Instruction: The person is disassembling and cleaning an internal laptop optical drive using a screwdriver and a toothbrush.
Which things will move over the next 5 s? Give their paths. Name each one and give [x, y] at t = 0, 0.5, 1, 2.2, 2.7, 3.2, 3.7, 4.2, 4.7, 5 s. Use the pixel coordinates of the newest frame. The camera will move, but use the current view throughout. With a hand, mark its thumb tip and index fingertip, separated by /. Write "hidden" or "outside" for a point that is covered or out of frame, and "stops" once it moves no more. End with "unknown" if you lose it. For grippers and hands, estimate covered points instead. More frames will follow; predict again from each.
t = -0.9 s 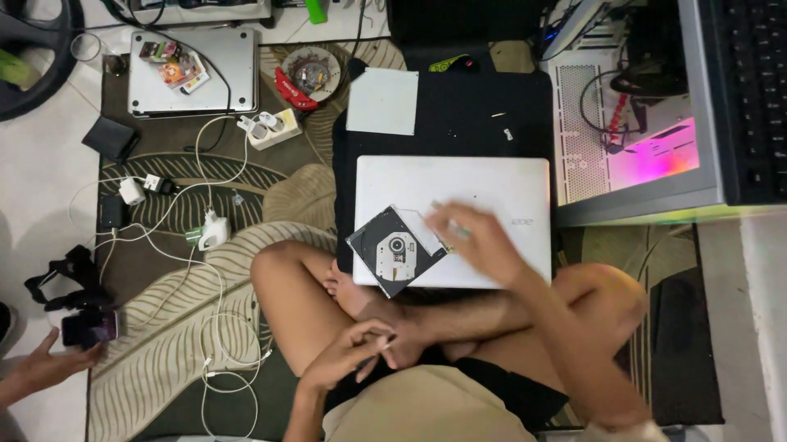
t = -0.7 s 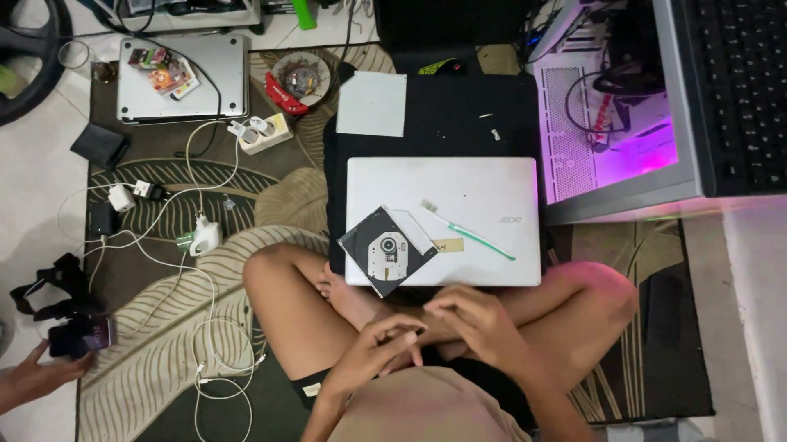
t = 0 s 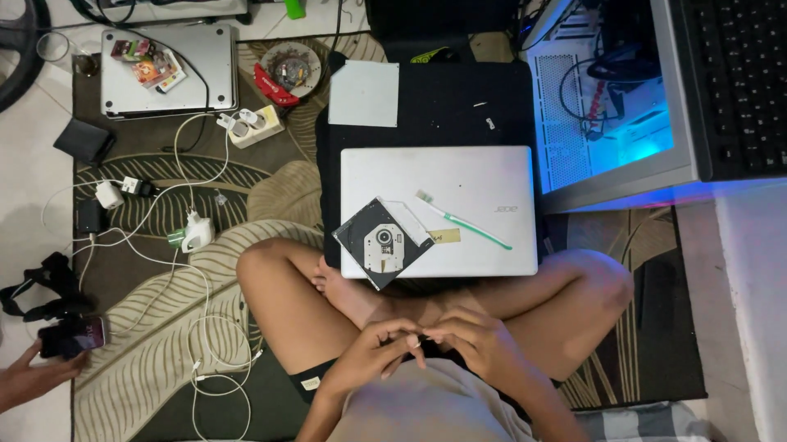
black and white screwdriver: [414, 343] [394, 354] [399, 325] [554, 271] [564, 249] [558, 270] [546, 266] [531, 255] [484, 241] [441, 227]
left hand: [414, 340]/[426, 339] [408, 335]/[423, 329] [399, 308]/[421, 299] [459, 191]/[449, 190] [471, 191]/[479, 193] [461, 235]/[471, 239] [460, 238]/[468, 237] [455, 233]/[468, 238] [386, 234]/[385, 204] [388, 247]/[380, 209]
right hand: [445, 340]/[428, 333] [442, 330]/[433, 327] [461, 189]/[466, 180] [572, 274]/[558, 268] [596, 257]/[613, 230] [540, 264]/[648, 272] [525, 265]/[618, 262] [510, 252]/[593, 248] [470, 247]/[537, 219] [431, 233]/[481, 208]

